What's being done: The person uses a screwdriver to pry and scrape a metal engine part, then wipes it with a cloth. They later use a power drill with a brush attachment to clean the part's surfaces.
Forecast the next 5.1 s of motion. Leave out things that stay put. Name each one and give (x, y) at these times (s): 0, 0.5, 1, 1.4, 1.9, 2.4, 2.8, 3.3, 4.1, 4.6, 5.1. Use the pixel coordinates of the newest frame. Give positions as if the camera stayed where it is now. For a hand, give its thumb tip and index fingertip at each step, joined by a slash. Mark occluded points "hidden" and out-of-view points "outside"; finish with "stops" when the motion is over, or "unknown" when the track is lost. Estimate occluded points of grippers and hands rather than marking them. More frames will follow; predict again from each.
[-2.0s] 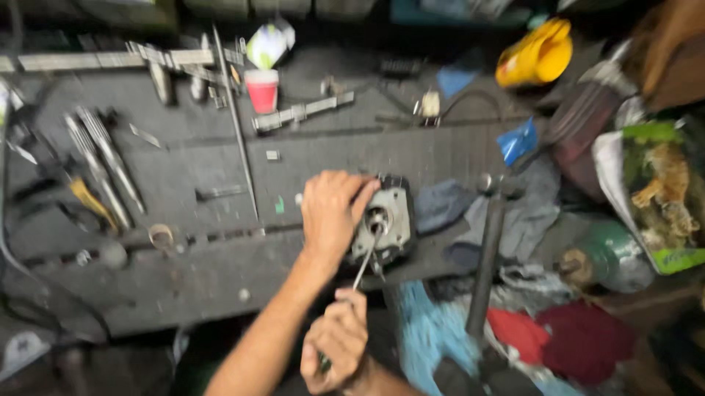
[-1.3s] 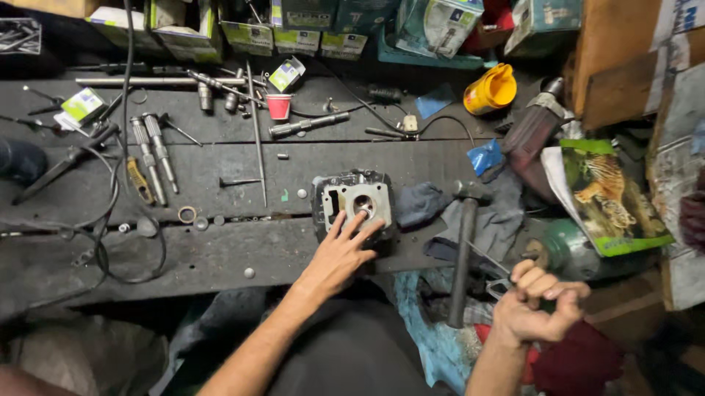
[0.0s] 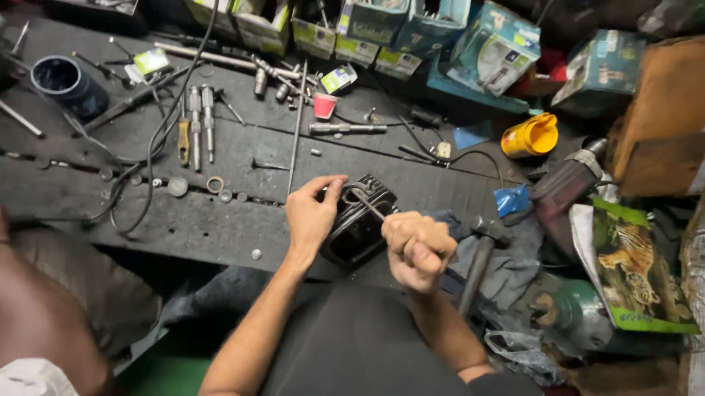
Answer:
finned metal engine cylinder head: (359, 222) (364, 221) (371, 232) (359, 225) (359, 226) (360, 225) (361, 223) stops
green-handled screwdriver: (383, 219) (396, 226) (432, 284) (421, 276) (418, 281) (416, 279) (410, 279) (412, 276) (410, 270) (409, 270) (407, 263)
steel reamer rod: (348, 129) (348, 129) (348, 129) (340, 125) (358, 139) (481, 273) (460, 309) (459, 317) outside (495, 344) (479, 314)
small pink paper cup: (325, 106) (325, 106) (325, 106) (325, 106) (335, 99) (375, 94) stops
left hand: (338, 180)/(340, 174) (345, 186)/(346, 172) (398, 272)/(420, 261) (391, 272)/(414, 260) (380, 280)/(413, 264) (376, 282)/(410, 263) (372, 279)/(406, 262) (373, 274)/(407, 259) (381, 267)/(408, 254) (378, 268)/(406, 255) (381, 258)/(399, 249)
right hand: (412, 249)/(415, 259) (433, 254)/(431, 265) (502, 299)/(471, 294) (362, 140)/(358, 125) (362, 149)/(371, 143) (469, 283)/(459, 263) (447, 319)/(441, 307) (447, 328)/(442, 321) outside/(536, 381) (476, 355)/(462, 337) (549, 395)/(543, 382)

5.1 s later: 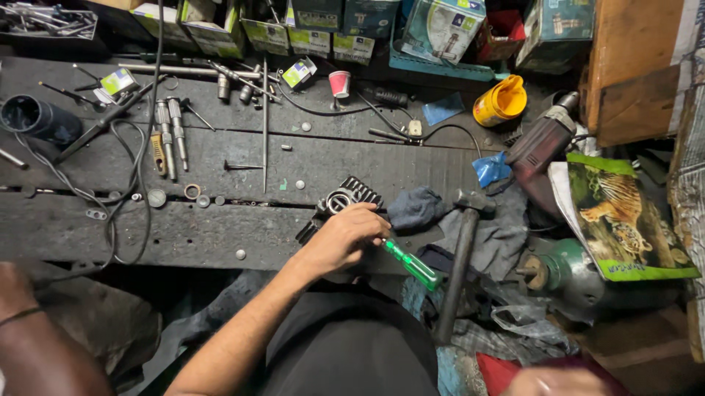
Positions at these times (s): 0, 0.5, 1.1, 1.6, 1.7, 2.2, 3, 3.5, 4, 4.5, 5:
green-handled screwdriver: (394, 249) (404, 250) (408, 249) (402, 249) (402, 248) (445, 243) (470, 190) (372, 201) (356, 215) (361, 193) (388, 205)
steel reamer rod: (478, 294) (466, 273) (446, 164) stops
dark metal gasket ring: (339, 201) (339, 201) (339, 201) (344, 170) (345, 165) (354, 153) stops
left hand: (367, 247)/(384, 235) (370, 255)/(393, 238) (372, 252)/(394, 237) (390, 258)/(391, 237) (387, 249)/(394, 236) (362, 226)/(313, 181) (358, 218)/(319, 177) (351, 214)/(307, 173) (334, 204)/(274, 159) (337, 212)/(283, 161) (342, 223)/(294, 156)
right hand: (560, 369)/(553, 356) (455, 283)/(450, 283) (510, 214)/(532, 182) (389, 254)/(404, 233) (394, 254)/(406, 236) (439, 251)/(445, 232) (542, 209)/(542, 188) (446, 202)/(415, 209) (405, 234)/(404, 252) (401, 180)/(399, 208) (448, 199)/(445, 226)

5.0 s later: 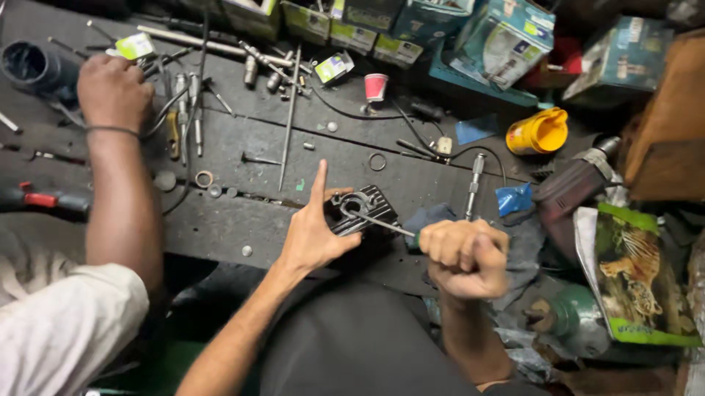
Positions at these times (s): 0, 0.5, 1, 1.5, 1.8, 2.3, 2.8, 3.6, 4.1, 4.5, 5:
finned metal engine cylinder head: (362, 219) (374, 233) (378, 236) (373, 227) (366, 227) (371, 228) (375, 234) (372, 250) (377, 254) (371, 252) (363, 249)
green-handled screwdriver: (414, 235) (428, 258) (414, 252) (488, 301) (420, 239) (400, 242) (389, 236) (448, 274) (406, 264) (432, 270) (442, 281)
left hand: (356, 236)/(317, 159) (363, 254)/(354, 170) (368, 253)/(357, 166) (379, 247)/(346, 179) (373, 235)/(328, 177) (382, 247)/(342, 189) (388, 257)/(353, 196) (373, 262)/(370, 195) (378, 277)/(367, 197) (358, 270)/(355, 193) (335, 271)/(358, 197)
right hand: (481, 244)/(469, 268) (487, 286)/(472, 293) (456, 277)/(444, 285) outside/(571, 353) (523, 322)/(491, 277) (502, 302)/(474, 267) (438, 263)/(412, 250) (576, 372)/(520, 328) (519, 367)/(472, 326) (496, 357)/(466, 317) (522, 349)/(486, 325)

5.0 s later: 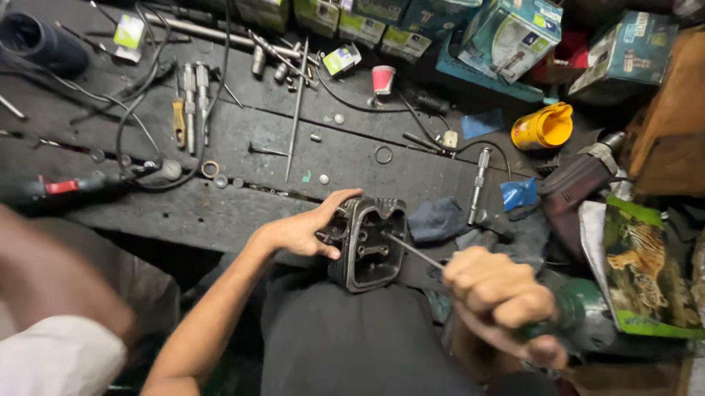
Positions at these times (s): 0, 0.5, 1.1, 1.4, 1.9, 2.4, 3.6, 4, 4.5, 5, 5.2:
finned metal engine cylinder head: (366, 242) (410, 245) (407, 240) (403, 237) (399, 234) (406, 238) (393, 250) (396, 253) (399, 254) (435, 238) (441, 242)
green-handled screwdriver: (447, 270) (507, 284) (452, 285) (471, 291) (459, 265) (454, 261) (452, 256) (460, 251) (434, 234) (499, 256) (496, 276)
left hand: (338, 264)/(362, 191) (409, 266)/(408, 202) (409, 259)/(379, 199) (405, 254)/(376, 197) (404, 256)/(378, 196) (408, 256)/(385, 198) (388, 276)/(385, 213) (389, 277)/(387, 213) (394, 281)/(397, 210) (428, 263)/(407, 208) (431, 262)/(407, 217)
right hand: (529, 334)/(491, 313) outside/(565, 355) outside/(530, 360) (574, 395)/(521, 349) (510, 303)/(476, 288) (528, 302)/(485, 290) (546, 272)/(500, 278) (552, 267)/(501, 278) (467, 222)/(448, 242) (590, 305)/(537, 274) (594, 366)/(535, 326)

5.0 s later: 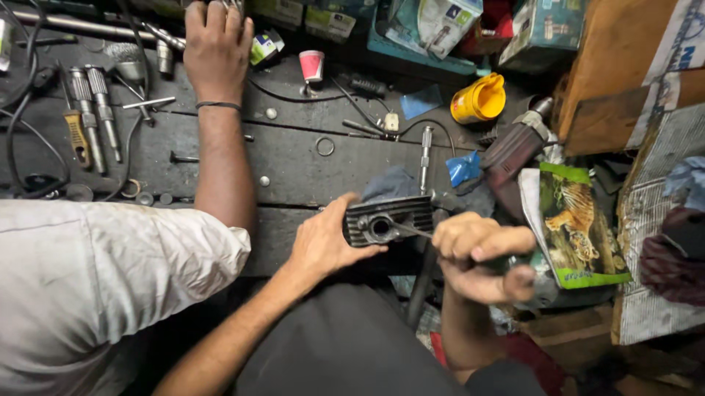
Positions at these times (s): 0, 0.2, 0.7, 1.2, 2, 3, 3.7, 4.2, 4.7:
finned metal engine cylinder head: (387, 223) (393, 227) (357, 212) (359, 210) (360, 218) (365, 218) (371, 225) stops
green-handled screwdriver: (443, 240) (442, 260) (431, 252) (423, 239) (398, 239) (451, 246) (434, 249) (470, 284) (385, 230)
left hand: (383, 250)/(355, 196) (385, 249)/(356, 206) (361, 228)/(318, 213) (363, 232)/(321, 217) (373, 263)/(337, 194) (382, 263)/(342, 197) (373, 253)/(358, 179) (370, 263)/(355, 186) (382, 265)/(364, 191)
right hand: (527, 278)/(480, 253) (535, 336)/(482, 304) (534, 328)/(484, 274) (513, 310)/(471, 265) (450, 277)/(431, 252) (547, 303)/(513, 286) (533, 335)/(513, 306) (529, 360)/(496, 323) (447, 310)/(424, 278)

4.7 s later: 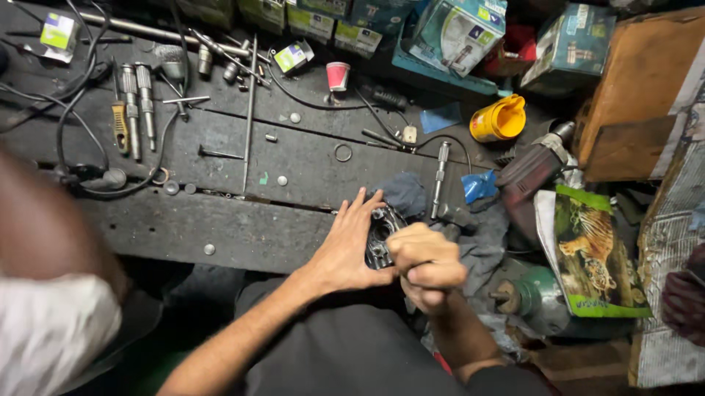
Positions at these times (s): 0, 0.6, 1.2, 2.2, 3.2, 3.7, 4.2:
finned metal engine cylinder head: (383, 236) (383, 259) (412, 222) (343, 218) (351, 215) stops
green-handled screwdriver: (397, 234) (449, 255) (507, 273) (357, 224) (371, 229) (415, 241) (373, 221)
left hand: (392, 275)/(380, 200) (343, 307)/(393, 224) (405, 245)/(393, 196) (354, 239)/(331, 205) (360, 237)/(334, 204) (365, 232)/(333, 206) (372, 239)/(345, 205)
right hand: (453, 318)/(432, 285) (546, 281)/(515, 270) (654, 369)/(623, 321) (469, 271)/(433, 263) (463, 286)/(433, 256) (495, 292)/(456, 271) (417, 242)/(391, 215)

